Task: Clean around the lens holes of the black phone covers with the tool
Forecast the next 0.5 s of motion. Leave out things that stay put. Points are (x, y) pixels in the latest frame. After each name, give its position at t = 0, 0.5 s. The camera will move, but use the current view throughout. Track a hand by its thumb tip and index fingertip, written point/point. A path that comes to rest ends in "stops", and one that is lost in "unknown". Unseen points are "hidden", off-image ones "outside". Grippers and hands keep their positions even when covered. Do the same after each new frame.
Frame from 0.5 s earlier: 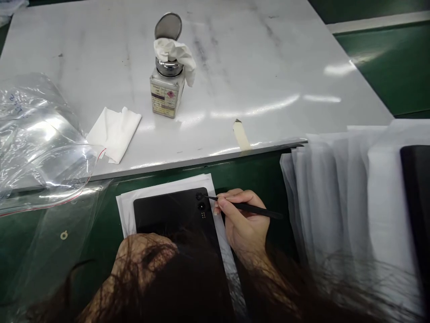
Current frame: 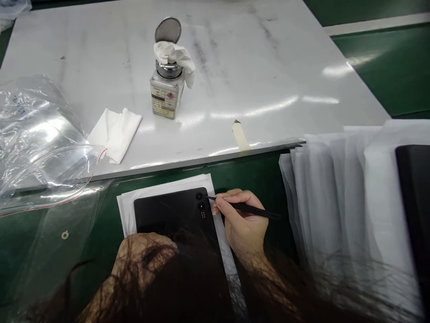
black tweezers: (246, 208) (269, 223)
right hand: (214, 194)/(222, 203) (236, 215)/(244, 219)

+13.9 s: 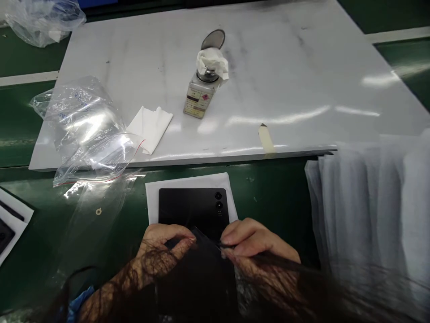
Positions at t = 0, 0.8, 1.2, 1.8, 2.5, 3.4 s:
black tweezers: (259, 256) (263, 210) (262, 211) (258, 240) (262, 243) (268, 219)
right hand: (220, 239)/(232, 247) (228, 195)/(237, 205) (227, 195)/(236, 205) (218, 239)/(226, 246) (221, 246)/(228, 249) (234, 203)/(238, 214)

